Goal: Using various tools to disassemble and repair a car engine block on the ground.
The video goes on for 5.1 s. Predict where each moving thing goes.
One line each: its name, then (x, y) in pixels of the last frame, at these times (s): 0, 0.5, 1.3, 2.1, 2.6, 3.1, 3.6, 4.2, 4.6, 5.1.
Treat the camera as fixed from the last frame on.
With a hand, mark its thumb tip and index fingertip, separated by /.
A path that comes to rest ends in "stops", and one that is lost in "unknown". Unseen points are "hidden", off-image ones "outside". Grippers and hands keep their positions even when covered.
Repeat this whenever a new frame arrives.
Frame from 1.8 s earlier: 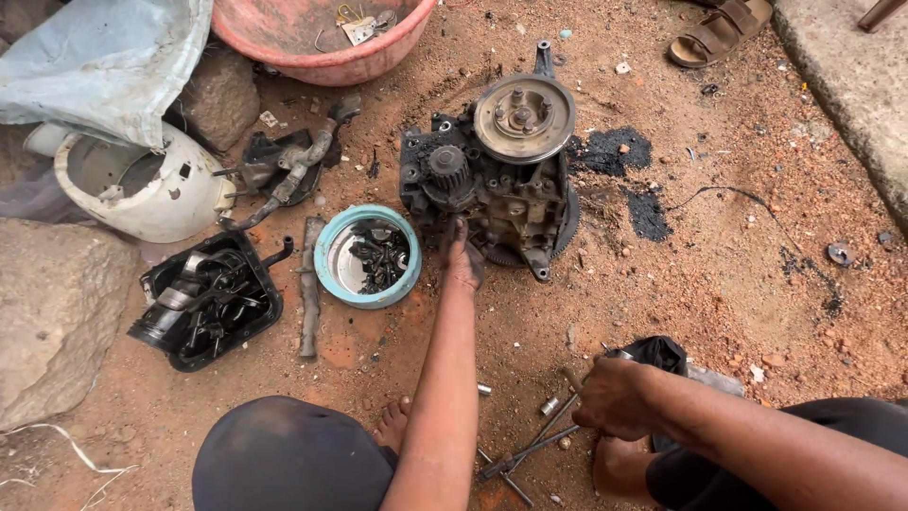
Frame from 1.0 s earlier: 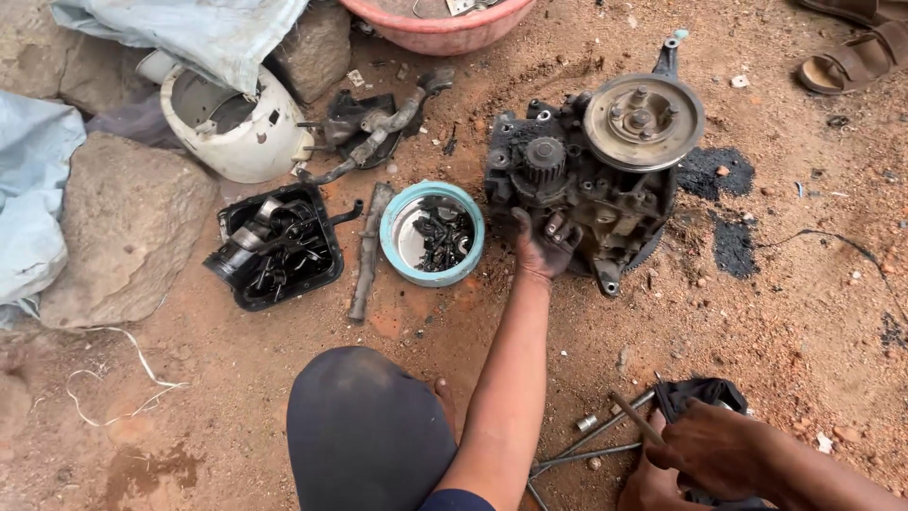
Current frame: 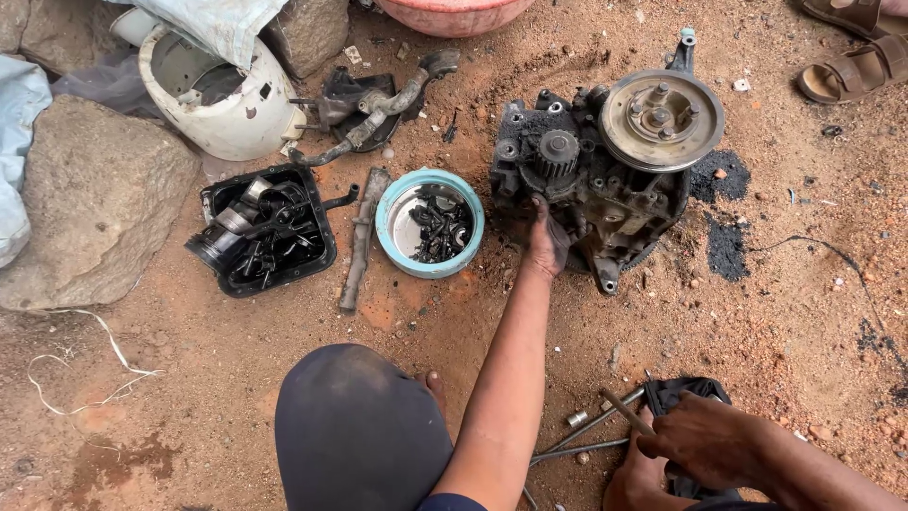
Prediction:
left hand: (540, 201)/(570, 200) (522, 201)/(552, 187) (532, 201)/(567, 191) (529, 207)/(561, 194) (529, 203)/(557, 190) (531, 202)/(557, 192) (525, 201)/(541, 223) (526, 197)/(553, 200) (532, 198)/(562, 196) (531, 195)/(555, 185)

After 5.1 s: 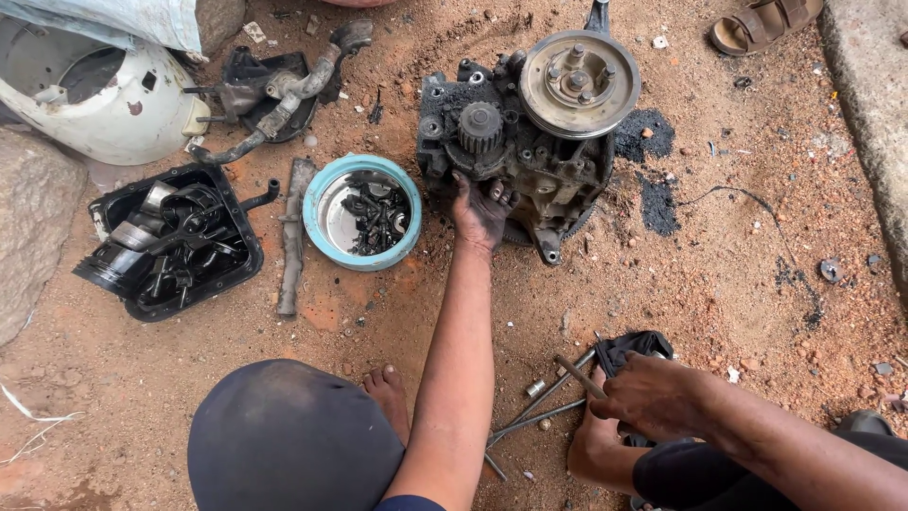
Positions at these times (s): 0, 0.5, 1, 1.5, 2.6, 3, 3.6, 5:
left hand: (463, 175)/(488, 162) (462, 177)/(491, 167) (461, 176)/(489, 170) (462, 176)/(487, 177) (462, 183)/(486, 166) (464, 182)/(489, 167) (458, 180)/(488, 166) (515, 246)/(513, 238)
right hand: (617, 433)/(614, 408) (617, 426)/(613, 404) (615, 427)/(611, 404) (619, 438)/(613, 409) (619, 421)/(611, 404) (619, 442)/(610, 409) (616, 417)/(612, 404) (605, 409)/(595, 401)

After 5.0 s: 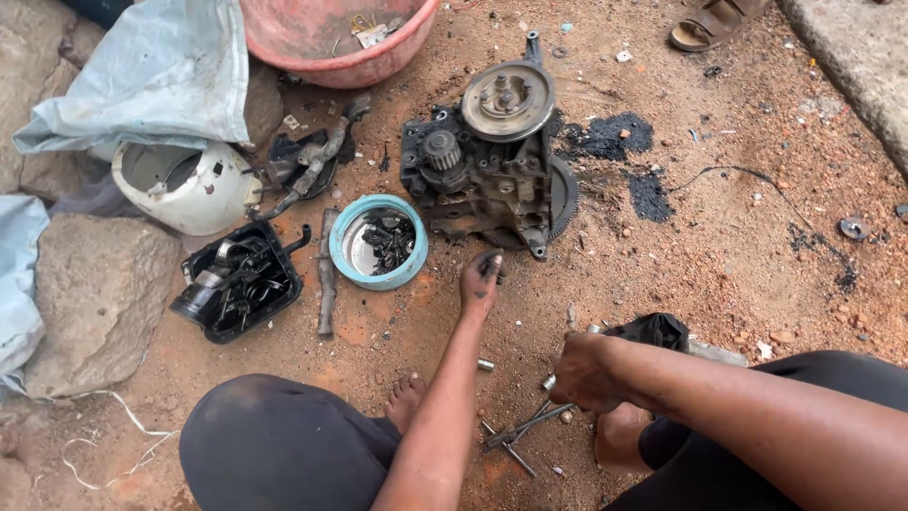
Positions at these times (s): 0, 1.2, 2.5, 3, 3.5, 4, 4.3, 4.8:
engine block with pulley: (485, 170) (496, 166) (531, 173) (531, 167) (534, 187) stops
L-shaped socket wrench: (567, 362) (514, 378) (557, 366) (567, 342) (542, 360) (543, 337) (490, 350) (493, 382)
left hand: (502, 259)/(501, 252) (536, 75)/(502, 61) (579, 149)/(569, 103) (562, 155)/(559, 104) (516, 255)/(521, 253) (542, 334)/(531, 345) (505, 356)/(485, 360) (503, 251)/(489, 233)
right hand: (592, 397)/(583, 390) (624, 418)/(627, 404) (594, 412)/(593, 400) (588, 396)/(583, 383) (551, 403)/(550, 377) (590, 361)/(559, 323) (612, 313)/(600, 283) (666, 161)/(674, 131)

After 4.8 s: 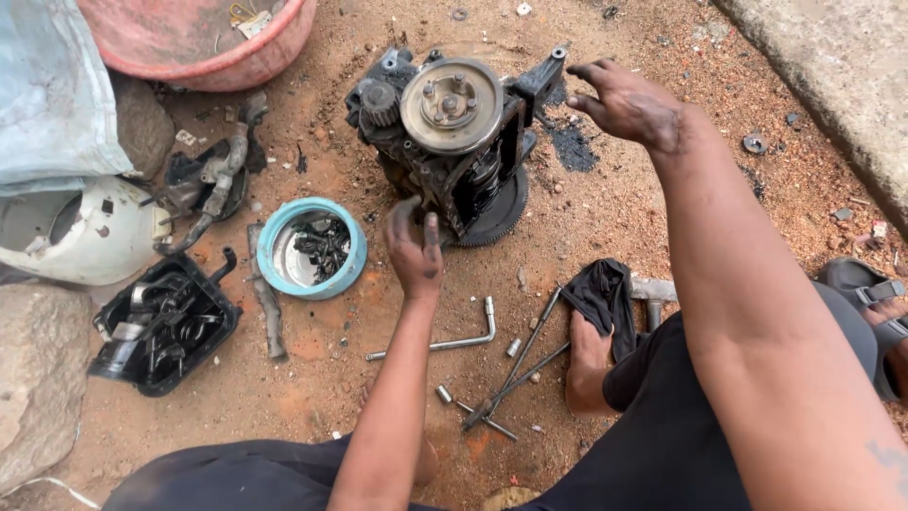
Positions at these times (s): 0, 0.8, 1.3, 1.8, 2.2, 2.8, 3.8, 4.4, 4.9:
engine block with pulley: (448, 146) (447, 135) (498, 137) (521, 161) (510, 161) stops
black cloth rag: (600, 291) (600, 291) (600, 291) (600, 291) (600, 291) (600, 291) (591, 286) (565, 315) (536, 339)
left hand: (435, 217)/(419, 202) (456, 114)/(412, 96) (450, 122)/(428, 70) (519, 123)/(506, 73) (414, 133)/(386, 107) (393, 190)/(387, 165) (358, 285)/(353, 282) (478, 307)/(473, 308) (481, 299)/(496, 302)
right hand: (566, 100)/(570, 69) (558, 41)/(549, 58) (565, 207)/(562, 205) (471, 292)/(479, 258) (544, 247)/(589, 200) (545, 240)/(606, 184) (580, 320)/(603, 284) (584, 283)/(583, 278) (489, 332)/(487, 316)

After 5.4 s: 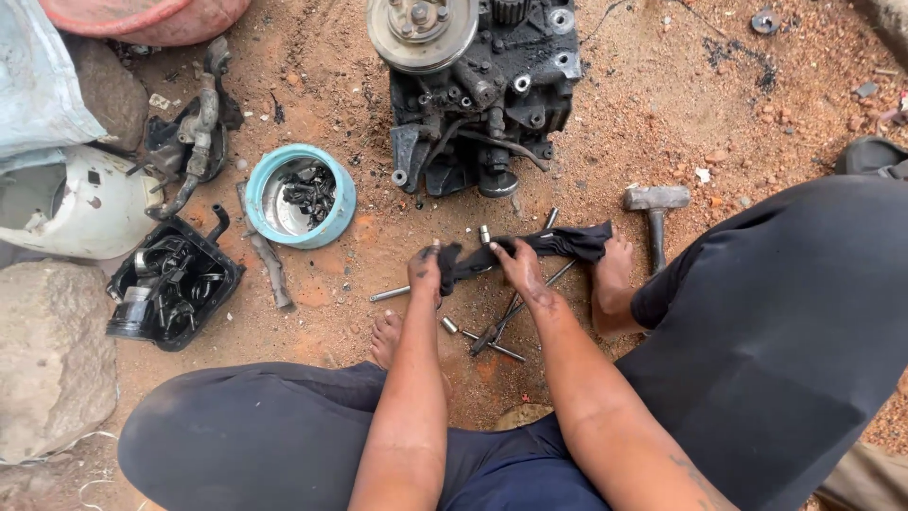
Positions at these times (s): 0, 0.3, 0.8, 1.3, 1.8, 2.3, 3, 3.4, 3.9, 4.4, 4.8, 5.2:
black cloth rag: (532, 248) (507, 265) (479, 296) (423, 327) (441, 300) (466, 287) (444, 251) (486, 223) (462, 200) (443, 185) (464, 239) (458, 236)
left hand: (435, 244)/(439, 247) (472, 272)/(465, 267) (433, 320)/(441, 298) (410, 331)/(439, 306) (402, 336)/(423, 311) (416, 333)/(430, 302) (430, 325)/(455, 308) (480, 304)/(504, 294) (390, 231)/(416, 191) (429, 238)/(432, 163) (420, 293)/(425, 223) (415, 294)/(420, 232)
right hand: (490, 245)/(495, 239) (511, 203)/(514, 198) (499, 204)/(523, 179) (490, 208)/(517, 172) (469, 223)/(495, 168) (476, 200)/(517, 168) (476, 211)/(511, 163) (486, 195)/(511, 158) outside (714, 160)/(674, 137) (473, 224)/(479, 221) (455, 230)/(454, 228)

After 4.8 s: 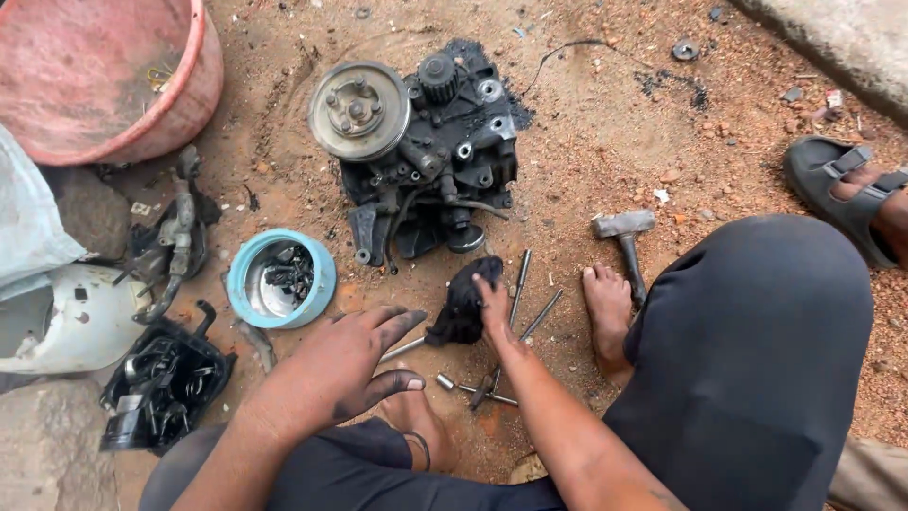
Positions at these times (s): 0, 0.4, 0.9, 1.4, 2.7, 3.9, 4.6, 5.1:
black cloth rag: (464, 301) (455, 304) (456, 337) (469, 335) (469, 335) (461, 334) stops
right hand: (473, 279)/(479, 273) (456, 290)/(455, 286) (440, 344)/(453, 332) (457, 255)/(483, 229) (465, 246)/(466, 233) (453, 365)/(457, 346) (451, 363)/(448, 331) (448, 367)/(447, 347)

